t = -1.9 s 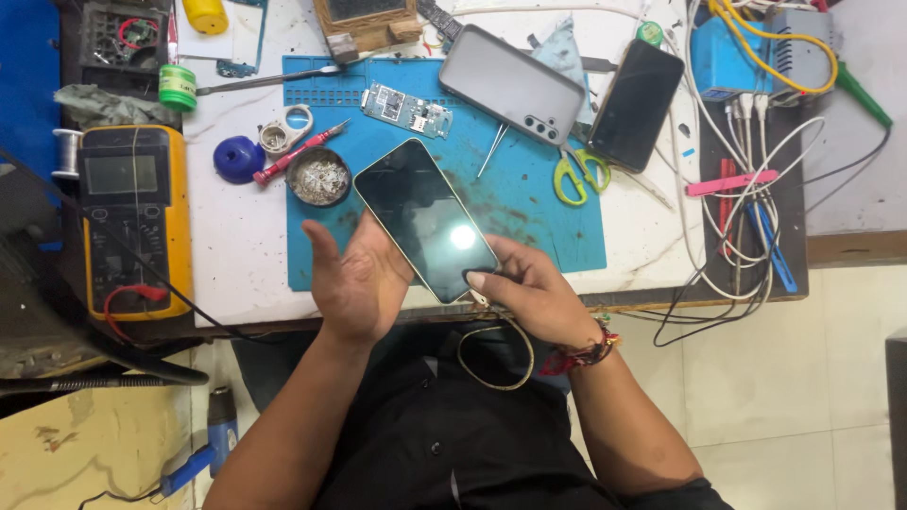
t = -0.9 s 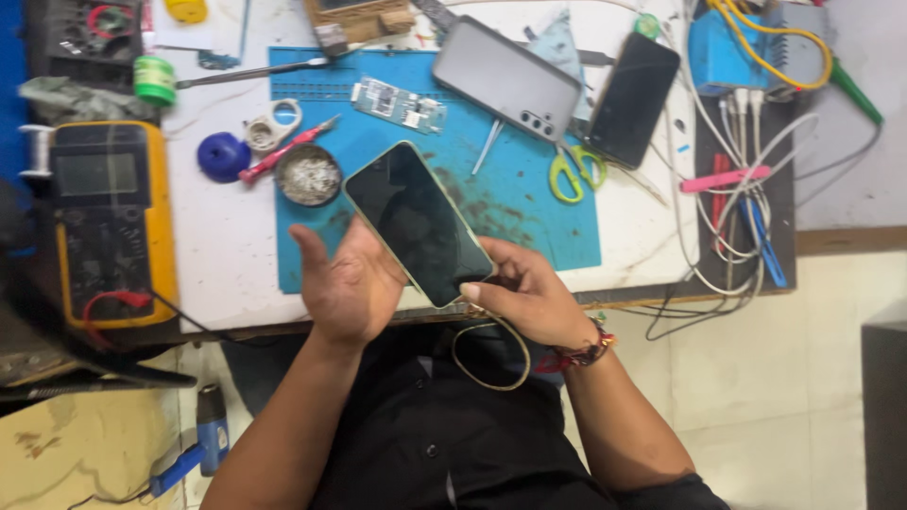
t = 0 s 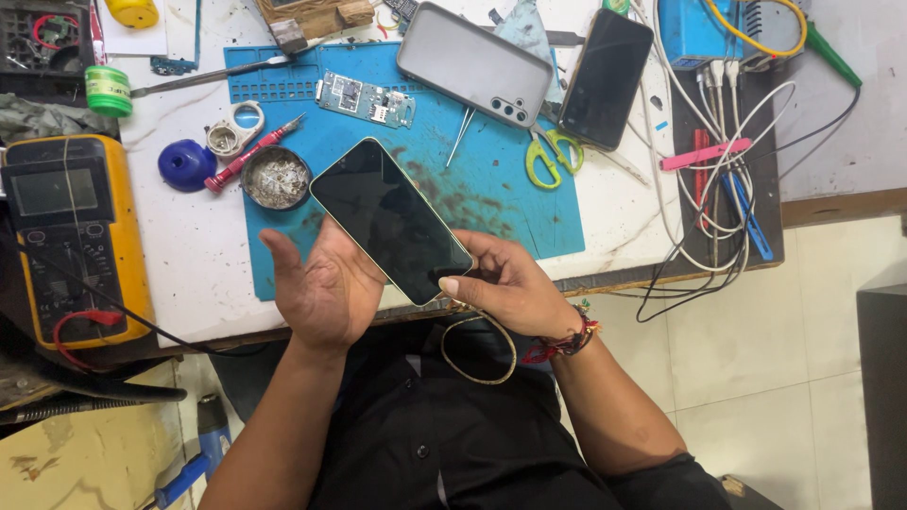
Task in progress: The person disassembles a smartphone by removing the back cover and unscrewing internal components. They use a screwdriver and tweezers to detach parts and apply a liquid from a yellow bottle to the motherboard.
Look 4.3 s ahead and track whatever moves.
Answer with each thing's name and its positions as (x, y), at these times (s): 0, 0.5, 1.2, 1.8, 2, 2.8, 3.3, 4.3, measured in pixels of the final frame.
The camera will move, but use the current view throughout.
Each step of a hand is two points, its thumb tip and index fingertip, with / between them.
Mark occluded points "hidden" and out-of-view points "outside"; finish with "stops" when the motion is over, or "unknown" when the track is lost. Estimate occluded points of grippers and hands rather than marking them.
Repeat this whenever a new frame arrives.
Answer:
yellow-green smartphone: (391, 221) (392, 221) (365, 197) (369, 200) (368, 193) (372, 201) stops
white charging cable: (482, 381) (483, 382) (467, 371) (460, 370) (459, 367) (450, 362) (452, 365) (456, 372)
left hand: (259, 235)/(372, 167) (264, 237)/(369, 166) (388, 237)/(384, 202) (395, 236)/(380, 196) (392, 238)/(379, 199) (397, 246)/(389, 202) (394, 240)/(390, 201) (396, 236)/(392, 200)
right hand: (448, 283)/(427, 241) (450, 285)/(430, 241) (445, 286)/(445, 273) (444, 286)/(446, 284) (448, 279)/(451, 277) (439, 288)/(450, 269) stops

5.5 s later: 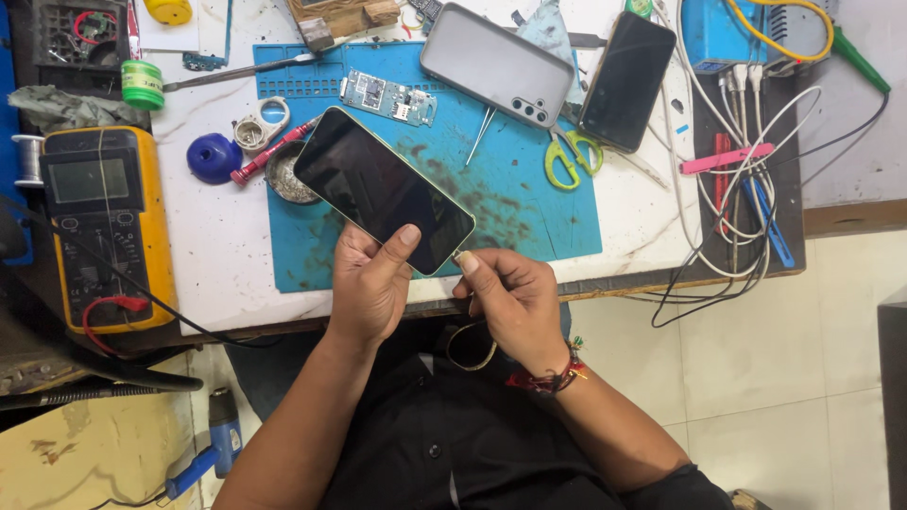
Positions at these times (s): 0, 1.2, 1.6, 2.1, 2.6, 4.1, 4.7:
yellow-green smartphone: (384, 191) (352, 216) (378, 215) (415, 206) (405, 223) (397, 236) (398, 236)
dark phone motherboard: hidden (398, 193) (408, 123) stops
left hand: (411, 229)/(404, 201) (358, 254)/(382, 225) (394, 242)/(398, 218) (407, 222)/(408, 191) (306, 203)/(418, 196) (289, 200)/(423, 218) (289, 203)/(421, 217)
right hand: (469, 262)/(456, 267) (401, 235)/(418, 182) (427, 142)/(440, 111) (457, 262)/(449, 253) (446, 277)/(440, 272) (432, 290)/(441, 269) (435, 290)/(428, 243)

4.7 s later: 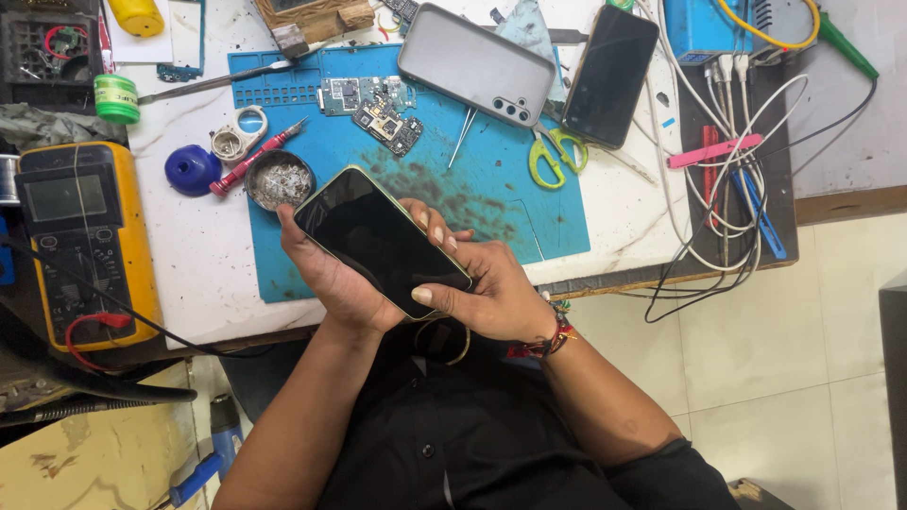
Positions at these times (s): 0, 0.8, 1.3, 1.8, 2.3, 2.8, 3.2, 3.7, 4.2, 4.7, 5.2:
yellow-green smartphone: (383, 242) (384, 243) (416, 228) (482, 164) (419, 240) (425, 236) (422, 233) stops
white charging cable: (453, 361) (454, 361) (466, 369) (506, 362) (497, 344) (508, 335) (503, 373) (414, 344) (409, 352) hidden hidden
round metal tin: (279, 181) (279, 181) (279, 181) (251, 184) (257, 173) stops
left hand: (272, 213)/(404, 222) (276, 212)/(411, 226) (289, 213)/(403, 182) (431, 257)/(348, 152) (421, 283)/(360, 180) (423, 282)/(370, 181) (422, 276)/(369, 183) (358, 232)/(325, 183) (406, 317)/(392, 276) (369, 385)/(364, 363) (405, 370)/(403, 354)
right hand: (422, 295)/(415, 248) (422, 294)/(428, 271) (458, 268)/(445, 254) (525, 223)/(526, 209) (501, 261)/(494, 218) (512, 230)/(508, 214) (525, 256)/(533, 244) (437, 334)/(420, 321) (551, 212)/(560, 198) (716, 166)/(721, 152) (685, 136)/(755, 122)

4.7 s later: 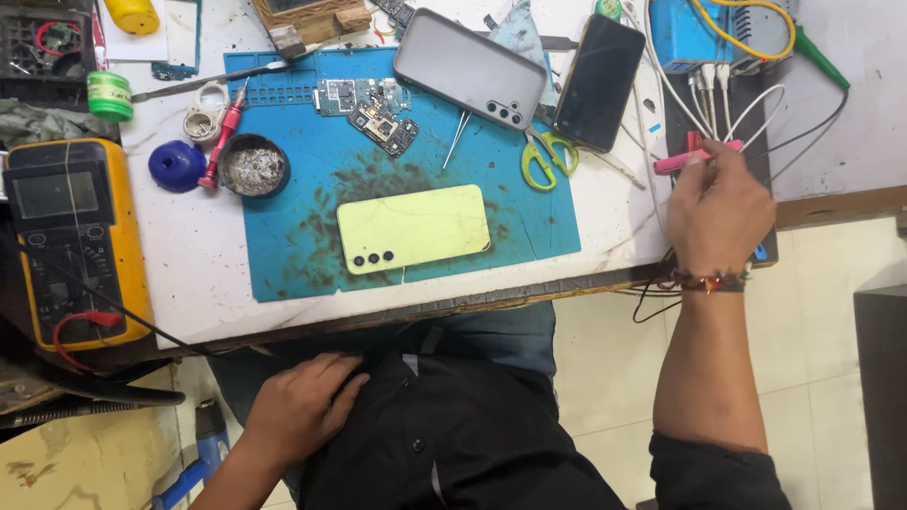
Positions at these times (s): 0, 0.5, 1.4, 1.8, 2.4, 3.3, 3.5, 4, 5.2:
blue utility knife: (758, 252) (758, 252) (700, 233) (471, 294) (470, 299) (505, 248) (503, 241) (507, 238) (510, 239)
pink flat pry tool: (692, 159) (703, 147) (688, 134) stops
left hand: (362, 380)/(356, 359) (398, 364)/(396, 348) (407, 361)/(403, 344) (470, 332)/(463, 361) (498, 361)/(497, 388) (439, 262)/(410, 194) (439, 262)/(410, 207) (439, 263)/(407, 233) (440, 264)/(425, 183)
right hand: (703, 165)/(707, 151) (673, 135)/(740, 121) (715, 246)/(733, 244) (483, 301)/(473, 270) (485, 285)/(467, 313) (521, 261)/(511, 237) (521, 259)/(512, 233) (518, 253)/(510, 230) (515, 243)/(512, 224)

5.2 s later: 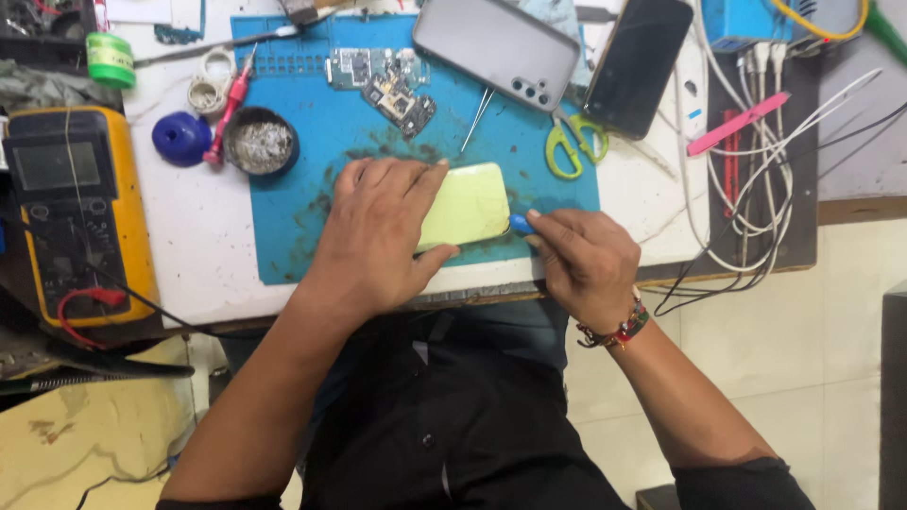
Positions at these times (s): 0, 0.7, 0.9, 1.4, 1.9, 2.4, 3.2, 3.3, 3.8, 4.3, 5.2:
yellow-green smartphone: (435, 210) (443, 216) (434, 207) (427, 212) (420, 213) (419, 216) (415, 219) stops
phone back cover (yellow outside, grey inside): (441, 208) (450, 214) (424, 200) (327, 221) (281, 259) (291, 277) (265, 259) (266, 267) (252, 278) (239, 280) (319, 77)
blue utility knife: (529, 229) (543, 227) (556, 195) (571, 174) stops
left hand: (453, 253)/(441, 166) (461, 254)/(450, 174) (438, 248)/(412, 161) (383, 268)/(334, 172) (354, 279)/(297, 201) (358, 284)/(297, 215) (315, 248)/(310, 249) (310, 251)/(302, 249) (299, 258)/(290, 253) (272, 275)/(252, 262) (351, 100)/(377, 108)
right hand: (534, 233)/(532, 213) (539, 226)/(542, 203) (554, 206)/(561, 180) (456, 255)/(474, 166) (443, 246)/(458, 157) (437, 249)/(454, 158) (434, 254)/(451, 164) (435, 253)/(453, 164) (436, 255)/(454, 162) (435, 256)/(453, 163) (418, 301)/(421, 234)

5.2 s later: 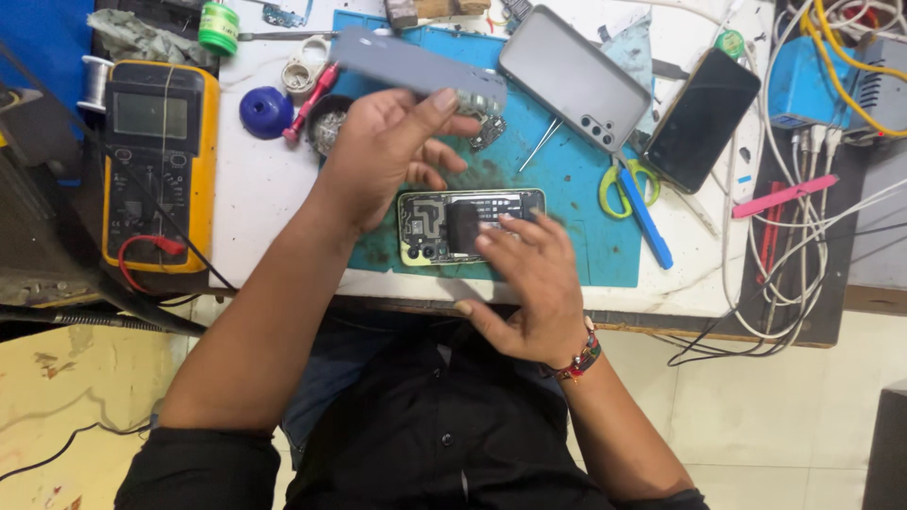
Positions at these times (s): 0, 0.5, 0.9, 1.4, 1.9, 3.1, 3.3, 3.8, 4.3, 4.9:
yellow-green smartphone: (471, 227) (477, 220) (480, 223) (489, 222) (489, 222) (489, 222) (489, 222) (482, 218) stops
red precision screwdriver: (310, 103) (310, 103) (310, 103) (318, 96) (292, 108) (634, 248) (635, 199) (553, 193) (501, 175) (467, 177)
blue plastic dome: (266, 112) (266, 112) (266, 112) (266, 110) (248, 79) stops
left hand: (444, 100)/(459, 112) (493, 268)/(487, 217) (485, 264)/(474, 184) (305, 159)/(286, 132) (267, 146)/(258, 128) (475, 294)/(447, 298) (435, 227)/(413, 234) (460, 264)/(418, 145) (454, 268)/(420, 145) (442, 248)/(394, 251)
right hand: (461, 300)/(480, 236) (526, 260)/(549, 233) (560, 261)/(582, 238) (558, 252)/(578, 234) (558, 252)/(578, 236) (634, 242)/(668, 208) (628, 195)/(709, 176) (542, 196)/(597, 160) (490, 175)/(526, 136) (452, 187)/(462, 159)

